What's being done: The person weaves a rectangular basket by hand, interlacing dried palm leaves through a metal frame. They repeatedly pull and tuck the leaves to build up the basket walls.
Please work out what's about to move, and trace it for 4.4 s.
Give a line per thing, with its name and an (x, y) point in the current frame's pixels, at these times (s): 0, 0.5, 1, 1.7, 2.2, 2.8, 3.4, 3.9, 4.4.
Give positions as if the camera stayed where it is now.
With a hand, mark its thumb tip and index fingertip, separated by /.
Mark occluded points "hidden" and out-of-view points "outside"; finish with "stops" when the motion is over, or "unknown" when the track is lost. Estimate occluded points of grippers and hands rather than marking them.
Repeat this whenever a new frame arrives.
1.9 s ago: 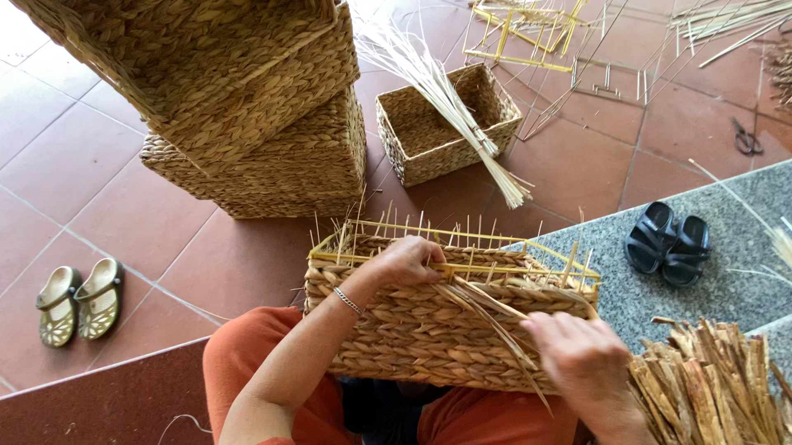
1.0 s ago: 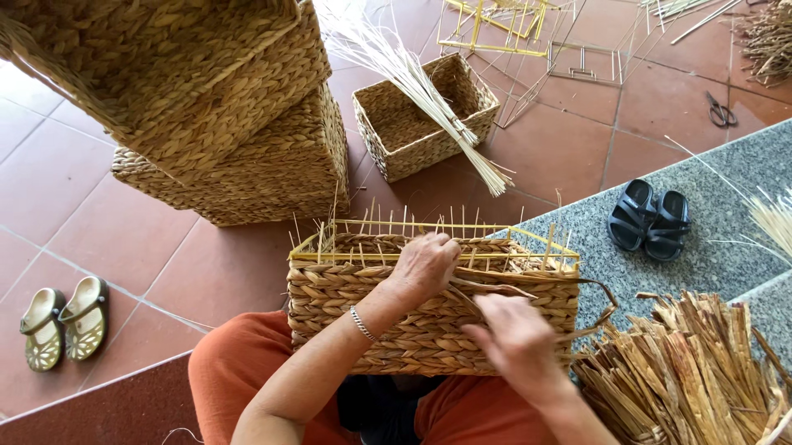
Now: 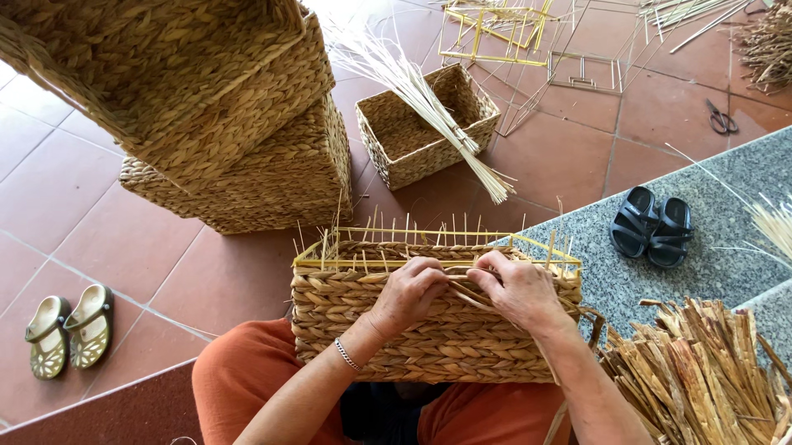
bunch of dried leaf weaving strands: (463, 284) (471, 294) (472, 291) (467, 290) (466, 288) (477, 285) (487, 288) (492, 291) (478, 300)
left hand: (447, 285)/(444, 276) (452, 268)/(449, 252) (449, 274)/(442, 265) (451, 275)/(453, 241) (420, 270)/(443, 243) (440, 285)/(452, 267) (457, 266)/(468, 268) (471, 278)/(465, 266) (457, 276)/(454, 276)
right hand: (475, 277)/(483, 272) (487, 298)/(491, 290) (489, 295)/(504, 306) (476, 300)/(484, 298) (486, 300)/(484, 289) (495, 297)/(496, 283) (504, 278)/(507, 272) (501, 271)/(500, 268) (483, 284)/(496, 286)

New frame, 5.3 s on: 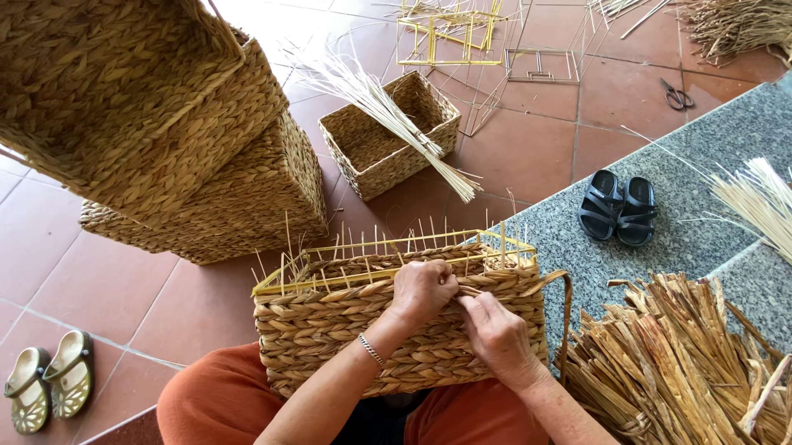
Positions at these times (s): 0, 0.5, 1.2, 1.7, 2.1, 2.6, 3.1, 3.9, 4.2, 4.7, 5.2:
unfinished woven basket with yellow frame: (400, 321) (402, 320) (400, 321) (381, 324) (385, 320) (385, 325) (396, 326) stops
bunch of dried leaf weaving strands: (470, 290) (456, 285) (467, 289) (477, 301) (493, 299) (494, 299) (471, 296) (469, 284) (485, 289) (471, 289) (485, 294)
left hand: (453, 273)/(446, 279) (438, 299)/(456, 274) (444, 284)/(451, 278) (443, 282)/(440, 269) (438, 290)/(435, 286) (434, 291)/(438, 290) (445, 295)/(444, 292) (442, 277)/(444, 259) (443, 274)/(449, 264) (448, 298)/(467, 269) (455, 282)/(462, 263)
right hand: (465, 307)/(463, 296) (463, 285)/(462, 279) (472, 279)/(486, 283) (510, 319)/(515, 316) (618, 347)/(623, 346) (644, 320)/(647, 311) (485, 294)/(490, 286) (476, 281)/(486, 272) (481, 310)/(478, 279) (483, 300)/(480, 285) (481, 260)/(489, 259)

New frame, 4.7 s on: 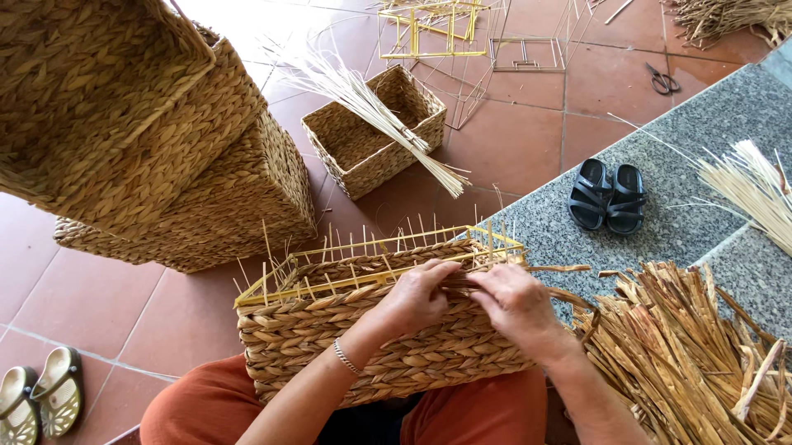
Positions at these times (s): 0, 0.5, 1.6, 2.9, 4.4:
bunch of dried leaf weaving strands: (463, 282) (477, 286) (462, 283) (493, 314) (459, 287)
left hand: (440, 292)/(458, 262) (447, 275)/(452, 256) (449, 283)/(444, 283) (446, 288)/(444, 282) (452, 278)/(451, 277)
right hand: (475, 292)/(471, 277) (471, 252)/(479, 250) (464, 273)/(470, 274) (652, 307)/(658, 305) (460, 280)/(466, 279)

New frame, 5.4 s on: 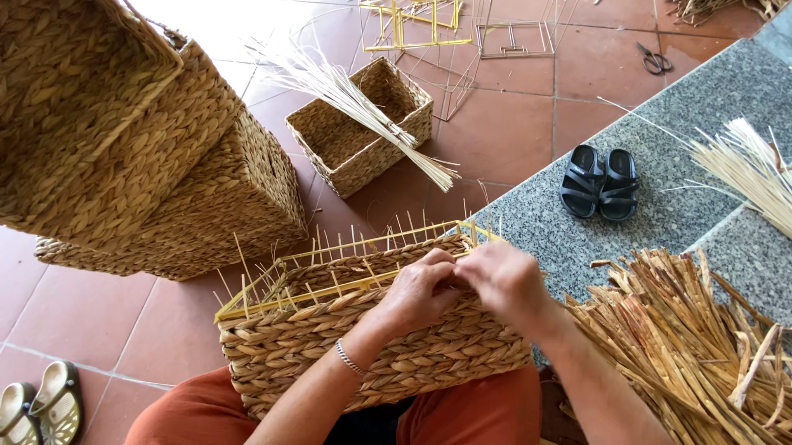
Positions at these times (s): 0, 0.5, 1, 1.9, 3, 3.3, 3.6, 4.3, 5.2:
bunch of dried leaf weaving strands: (460, 274) (469, 275) (486, 282) (491, 301) (463, 282) (471, 280) (489, 275) (480, 273) (497, 282)
left hand: (455, 295)/(456, 278) (445, 282)/(447, 281) (447, 269)/(453, 250) (441, 278)/(447, 269) (442, 298)/(447, 296) (449, 267)/(448, 255) (441, 263)/(456, 239) (473, 295)/(477, 274) (471, 257)/(464, 253)
right hand: (459, 270)/(459, 264) (469, 266)/(483, 267) (498, 278)/(512, 273) (604, 323)/(613, 319) (459, 277)/(469, 270) (482, 280)/(482, 270) (501, 296)/(503, 284) (496, 270)/(484, 266) (507, 273)/(525, 296)

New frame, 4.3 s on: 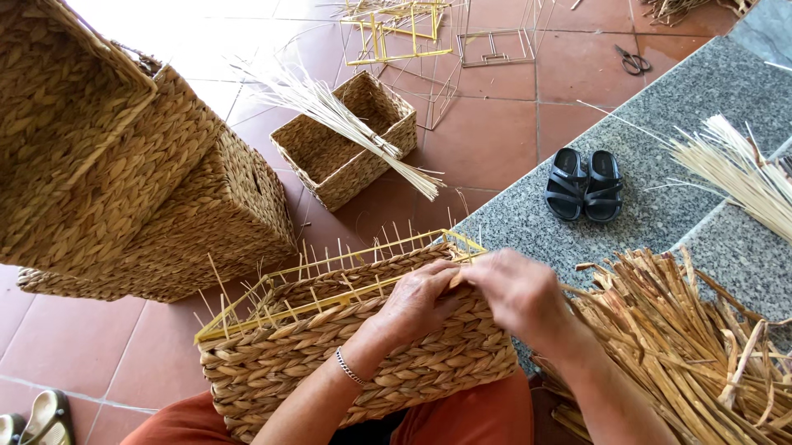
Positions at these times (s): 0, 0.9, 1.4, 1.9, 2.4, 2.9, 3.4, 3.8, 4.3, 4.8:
bunch of dried leaf weaving strands: (463, 277) (483, 285) (487, 278) (488, 277) (495, 280) (485, 279) (531, 290) (549, 294) (529, 298) (501, 294)
left hand: (458, 300)/(461, 278) (456, 261)/(449, 258) (445, 266)/(447, 260) (458, 267)/(471, 253) (474, 278)/(469, 249) (463, 278)/(457, 276) (468, 265)/(459, 264) (467, 266)/(459, 266) (466, 266)/(457, 269) (470, 270)/(467, 275)
right hand: (478, 274)/(465, 270) (493, 275)/(513, 297) (493, 292)/(499, 275) (505, 287)/(505, 281) (492, 250)/(493, 250) (477, 267)/(494, 266) (586, 305)/(590, 308) (668, 328)/(691, 309) (570, 350)/(560, 334) (522, 290)/(526, 279)

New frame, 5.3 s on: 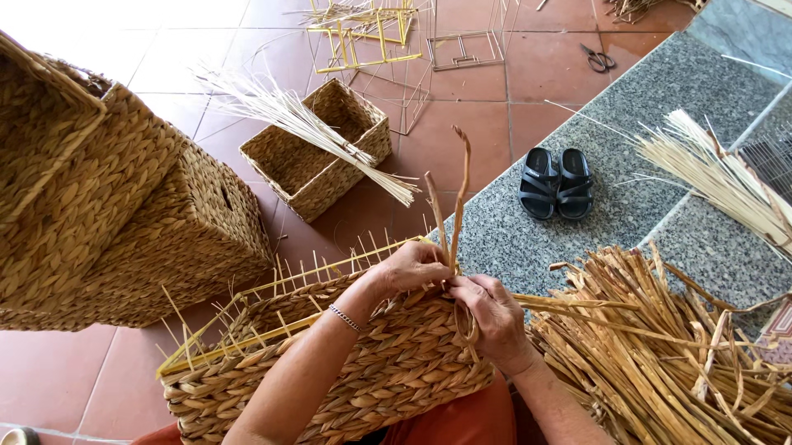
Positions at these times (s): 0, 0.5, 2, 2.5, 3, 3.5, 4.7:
bunch of dried leaf weaving strands: (460, 278) (466, 283) (489, 270) (479, 275) (470, 277) (456, 267) (459, 270)
left hand: (450, 274)/(452, 273) (451, 273)/(441, 266) (457, 306)/(464, 278) (447, 276)/(454, 250) (448, 274)/(448, 262) (450, 265)/(453, 260) (451, 260)/(445, 264)
right hand: (445, 314)/(456, 287) (470, 267)/(461, 262) (519, 244)/(515, 239) (563, 256)/(566, 258) (502, 273)/(497, 270) (457, 273)/(461, 258) (463, 264)/(454, 270)

